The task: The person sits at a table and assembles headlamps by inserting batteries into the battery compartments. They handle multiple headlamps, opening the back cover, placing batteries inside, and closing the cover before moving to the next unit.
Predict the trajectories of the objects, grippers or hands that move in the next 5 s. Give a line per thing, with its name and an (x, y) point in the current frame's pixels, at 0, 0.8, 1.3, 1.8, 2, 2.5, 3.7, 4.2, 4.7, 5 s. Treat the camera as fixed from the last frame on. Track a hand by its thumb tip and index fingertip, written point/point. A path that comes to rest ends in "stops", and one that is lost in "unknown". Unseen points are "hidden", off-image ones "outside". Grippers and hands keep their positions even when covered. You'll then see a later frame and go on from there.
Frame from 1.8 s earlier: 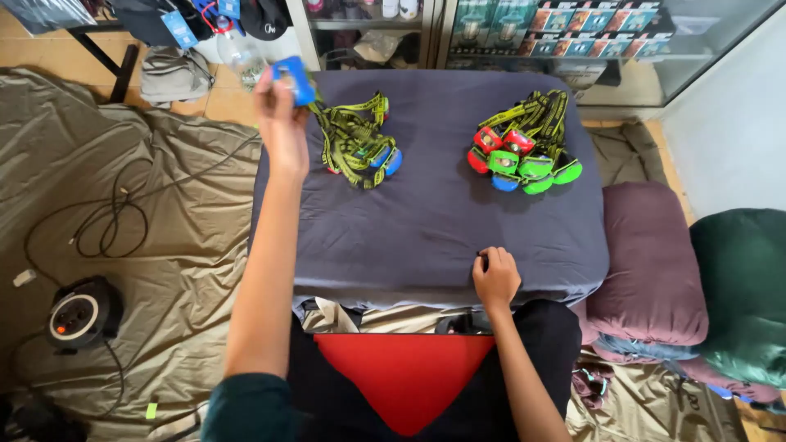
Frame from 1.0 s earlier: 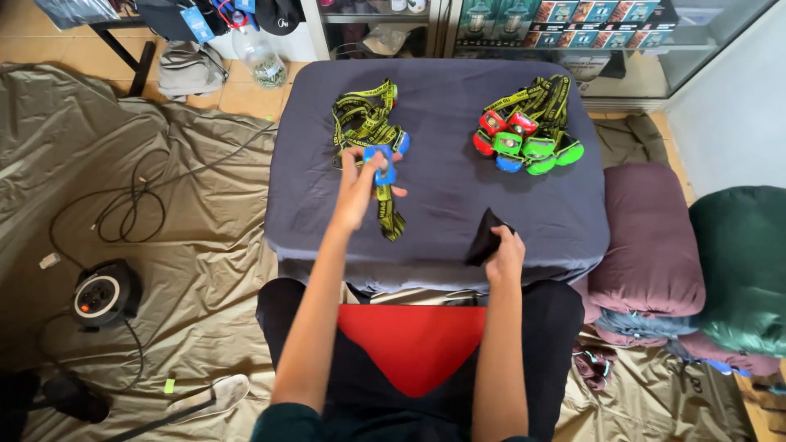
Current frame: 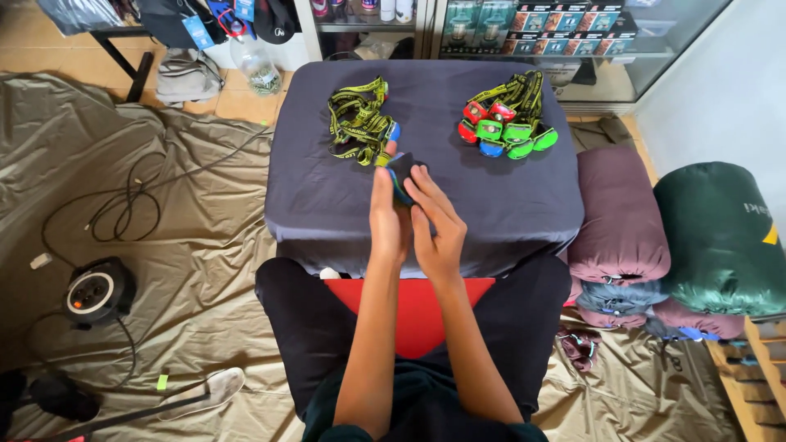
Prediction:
blue headlamp with yellow-black strap: (400, 184) (414, 195) (428, 207) (422, 201) (427, 205) (416, 195) (448, 208) (471, 206) (442, 218) (429, 199)
small black cloth: (404, 173) (415, 174) (427, 176) (426, 175) (426, 173) (428, 190) (442, 172) (455, 182) (438, 187) (433, 186)
left hand: (385, 173)/(396, 150) (417, 190)/(427, 179) (425, 198)/(423, 185) (414, 191)/(405, 180) (424, 197)/(418, 177) (405, 183)/(400, 169) (436, 196)/(441, 181) (457, 201)/(457, 195) (439, 198)/(441, 202) (410, 193)/(419, 204)
right hand: (417, 202)/(406, 182) (433, 193)/(420, 176) (451, 193)/(434, 184) (446, 196)/(432, 179) (445, 196)/(431, 177) (443, 196)/(429, 181) (460, 195)/(449, 173) (484, 188)/(464, 176) (463, 204)/(445, 193) (459, 208)/(439, 197)

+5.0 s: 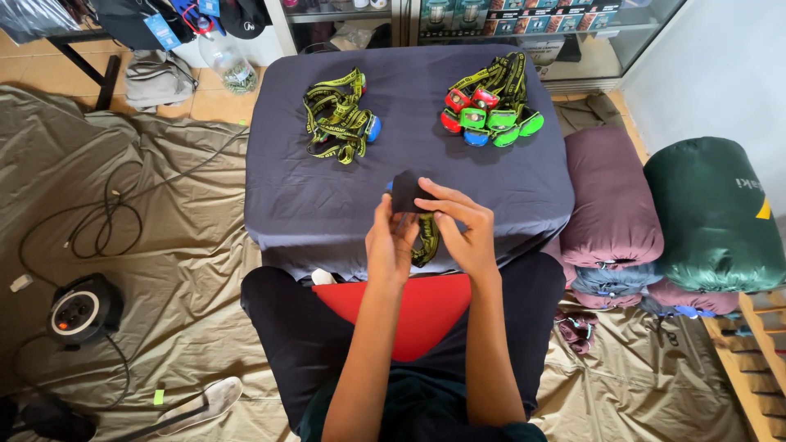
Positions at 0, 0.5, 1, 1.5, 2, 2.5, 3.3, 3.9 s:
blue headlamp with yellow-black strap: (408, 203) (400, 195) (400, 191) (409, 203) (413, 212) (420, 212) (415, 200) (424, 201)
small black cloth: (409, 192) (406, 173) (427, 206) (427, 204) (425, 199) (435, 208) (451, 222) (457, 218)
left hand: (387, 198)/(398, 208) (387, 196)/(389, 195) (386, 192)/(390, 180) (391, 200)/(393, 185) (397, 205)/(401, 192) (406, 203)/(407, 190) (404, 201)/(399, 191) (421, 199)/(410, 198)
right hand: (438, 212)/(416, 203) (427, 199)/(415, 175) (433, 195)/(419, 177) (429, 195)/(415, 179) (425, 196)/(418, 181) (430, 194)/(426, 184) (458, 191)/(452, 188) (427, 211)/(427, 190)

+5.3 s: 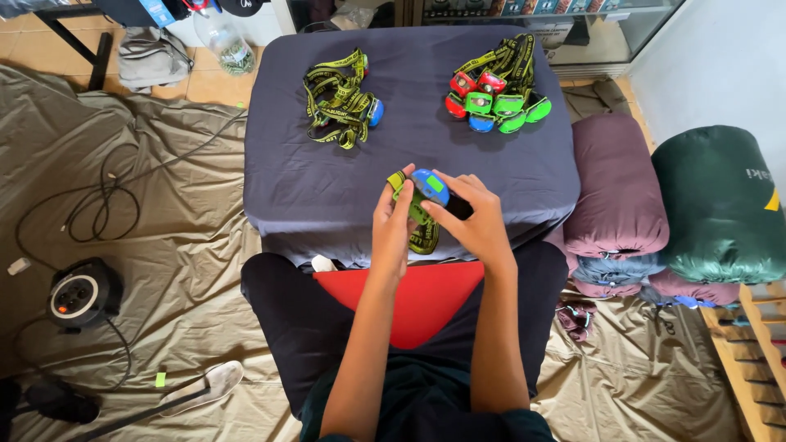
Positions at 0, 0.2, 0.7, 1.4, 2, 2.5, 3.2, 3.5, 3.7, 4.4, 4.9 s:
blue headlamp with yellow-black strap: (429, 189) (432, 186) (422, 178) (415, 172) (415, 182) (406, 188) (406, 189) (410, 186) (407, 189) (404, 194) (397, 192)
small black cloth: (458, 206) (455, 220) (447, 198) (445, 207) (443, 194) (433, 197) (459, 189) (442, 202) (437, 205) (430, 212) (425, 211)
left hand: (409, 184)/(410, 168) (413, 190)/(412, 167) (409, 183)/(410, 171) (406, 186)/(395, 167) (392, 180)/(396, 185) (386, 175)/(391, 176) (381, 177)/(395, 175) (381, 186)/(392, 173) (389, 184)/(392, 176) (400, 186)/(397, 182) (390, 189)/(389, 181)
right hand: (424, 206)/(433, 174) (435, 198)/(454, 176) (450, 183)/(460, 171) (425, 203)/(416, 187) (441, 189)/(443, 177) (415, 203)/(402, 199) (469, 183)/(466, 162) (415, 194)/(416, 167) (408, 199)/(412, 177) (407, 198)/(413, 188) (399, 198)/(406, 187)

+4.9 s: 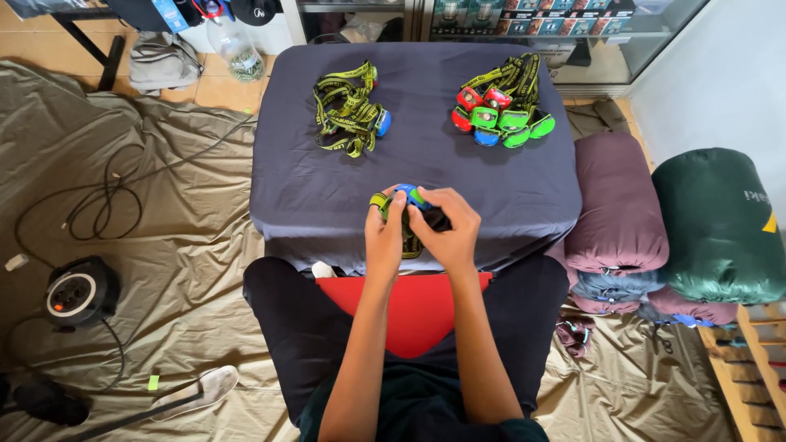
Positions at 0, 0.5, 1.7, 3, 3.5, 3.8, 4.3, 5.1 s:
blue headlamp with yellow-black strap: (409, 199) (437, 205) (444, 199) (431, 184) (432, 186) (427, 199) stops
small black cloth: (436, 219) (461, 219) (475, 216) (457, 210) (459, 216) (480, 224) (478, 209) (463, 207)
left hand: (402, 195)/(400, 188) (411, 207)/(418, 182) (417, 198)/(430, 179) (425, 202)/(420, 178) (423, 201)/(422, 177) (389, 193)/(404, 173) (415, 193)/(421, 180) (423, 197)/(425, 182)
right hand: (411, 205)/(418, 194) (467, 187)/(461, 189) (484, 204)/(475, 194) (441, 196)/(442, 194) (440, 207)/(441, 207) (487, 191)/(484, 201) (459, 190)/(462, 186) (441, 196)/(451, 192)

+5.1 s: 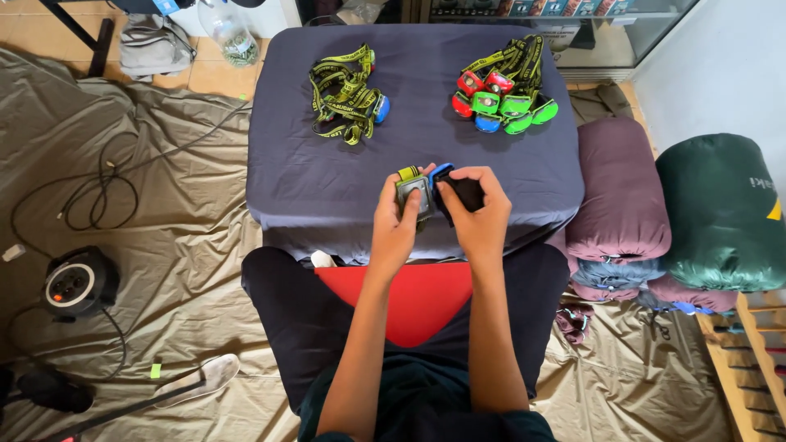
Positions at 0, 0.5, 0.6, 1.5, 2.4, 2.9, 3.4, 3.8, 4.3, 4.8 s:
blue headlamp with yellow-black strap: (425, 190) (428, 193) (428, 193) (411, 186) (421, 188) (414, 186) (408, 183) (428, 187) (427, 198) (432, 189)
small black cloth: (463, 196) (471, 196) (471, 196) (478, 194) (458, 197) (455, 201) (476, 209) (470, 221) (461, 215) (467, 213)
left hand: (422, 187)/(424, 171) (424, 190)/(428, 177) (424, 189)/(429, 176) (398, 187)/(400, 176) (417, 186)/(419, 178) (407, 187)/(410, 177) (398, 184)/(399, 174) (413, 187)/(415, 175) (410, 191)/(419, 166) (422, 189)/(420, 176)
right hand: (440, 185)/(451, 180) (448, 181)/(459, 180) (448, 181)/(459, 180) (459, 177)/(466, 174) (445, 175)/(446, 172) (442, 185)/(441, 185) (460, 196)/(455, 197) (473, 174)/(454, 168) (430, 203)/(440, 185) (446, 196)/(447, 173)

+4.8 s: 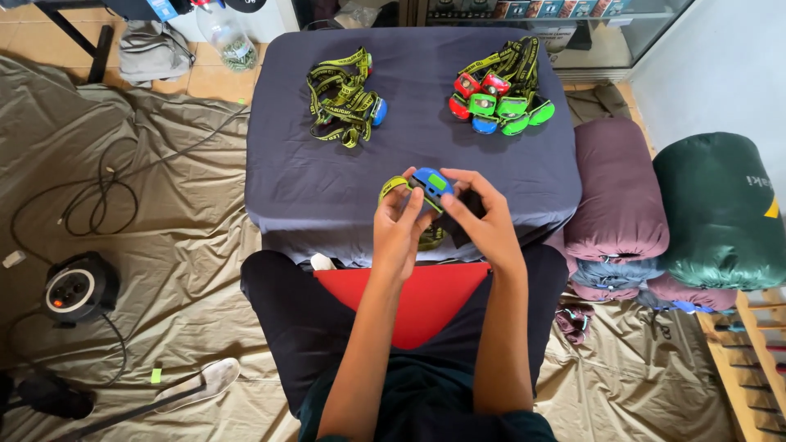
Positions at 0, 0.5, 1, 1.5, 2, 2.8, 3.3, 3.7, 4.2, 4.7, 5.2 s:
blue headlamp with yellow-black strap: (429, 190) (432, 191) (434, 188) (448, 203) (423, 204) (412, 193) (431, 202) (432, 205) (419, 202) (397, 187) (402, 200)
small black cloth: (463, 214) (467, 212) (448, 204) (473, 189) (443, 203) (435, 192) (444, 192) (437, 188) (436, 196) (415, 188) (453, 213)
left hand: (419, 190)/(417, 177) (423, 187)/(417, 175) (420, 185)/(427, 169) (438, 195)/(442, 177) (416, 196)/(426, 179) (387, 194)/(395, 174) (416, 193)/(428, 184) (425, 198)/(420, 187) (423, 194)/(419, 190) (382, 191)/(387, 193) (372, 187)/(405, 177)
right hand: (442, 197)/(443, 175) (434, 215)/(442, 177) (449, 194)/(454, 187) (476, 167)/(473, 174) (434, 181)/(430, 177) (444, 179)/(425, 173) (455, 176)/(449, 166) (447, 175)/(429, 171) (428, 188)/(416, 179) (414, 195)/(412, 179) (450, 190)/(444, 184)

